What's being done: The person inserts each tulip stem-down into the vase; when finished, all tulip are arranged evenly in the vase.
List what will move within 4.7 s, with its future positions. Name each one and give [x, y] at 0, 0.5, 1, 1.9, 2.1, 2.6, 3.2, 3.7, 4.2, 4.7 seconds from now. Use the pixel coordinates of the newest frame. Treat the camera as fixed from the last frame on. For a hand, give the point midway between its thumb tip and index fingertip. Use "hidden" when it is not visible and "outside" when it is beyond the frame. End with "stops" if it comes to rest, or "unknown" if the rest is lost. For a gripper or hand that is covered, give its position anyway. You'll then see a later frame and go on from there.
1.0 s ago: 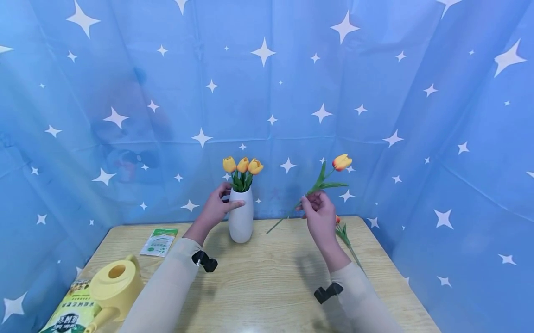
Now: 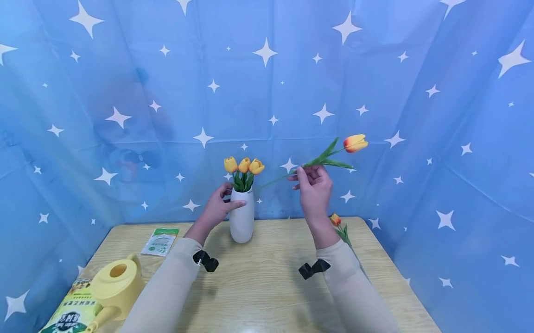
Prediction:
yellow-orange artificial tulip: [317, 162] [294, 153] [259, 158] [236, 168] [236, 172] [238, 179] stops
right hand: [305, 167] [283, 163] [256, 170] [243, 183] [243, 186] [242, 186] [244, 187] [244, 189] [250, 188] [272, 202]

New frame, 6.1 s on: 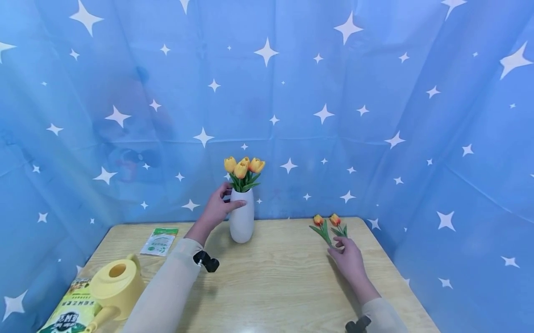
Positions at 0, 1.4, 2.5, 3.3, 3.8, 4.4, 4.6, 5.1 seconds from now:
yellow-orange artificial tulip: [327, 239] [323, 224] [335, 206] [335, 194] [328, 171] [299, 159] [289, 159] [271, 164]
right hand: [338, 244] [334, 236] [333, 215] [324, 196] [311, 175] [287, 167] [279, 168] [264, 178]

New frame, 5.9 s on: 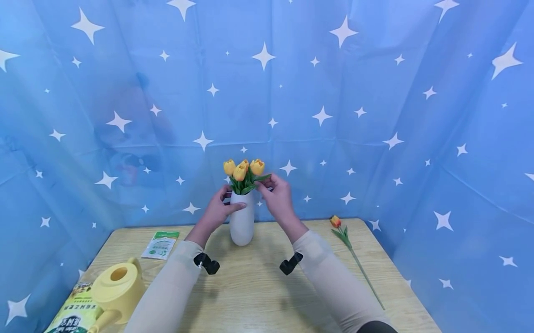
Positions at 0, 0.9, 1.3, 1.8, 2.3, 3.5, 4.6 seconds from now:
yellow-orange artificial tulip: [350, 246] [350, 246] [350, 246] [350, 246] [350, 246] [349, 245] [346, 208]
right hand: [262, 181] [260, 186] [268, 190] [297, 205] [334, 229] [359, 252] [346, 221]

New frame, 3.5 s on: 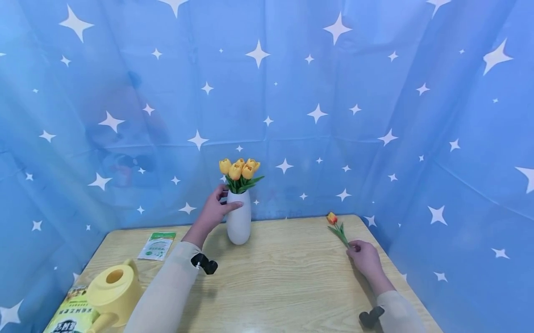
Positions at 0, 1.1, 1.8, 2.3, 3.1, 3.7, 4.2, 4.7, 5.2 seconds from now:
yellow-orange artificial tulip: [345, 241] [343, 204] [338, 195] [326, 184] [295, 165] [283, 159] [271, 162] [261, 174] [259, 173]
right hand: [355, 248] [342, 218] [332, 204] [319, 187] [287, 170] [276, 166] [266, 171] [257, 186] [259, 179]

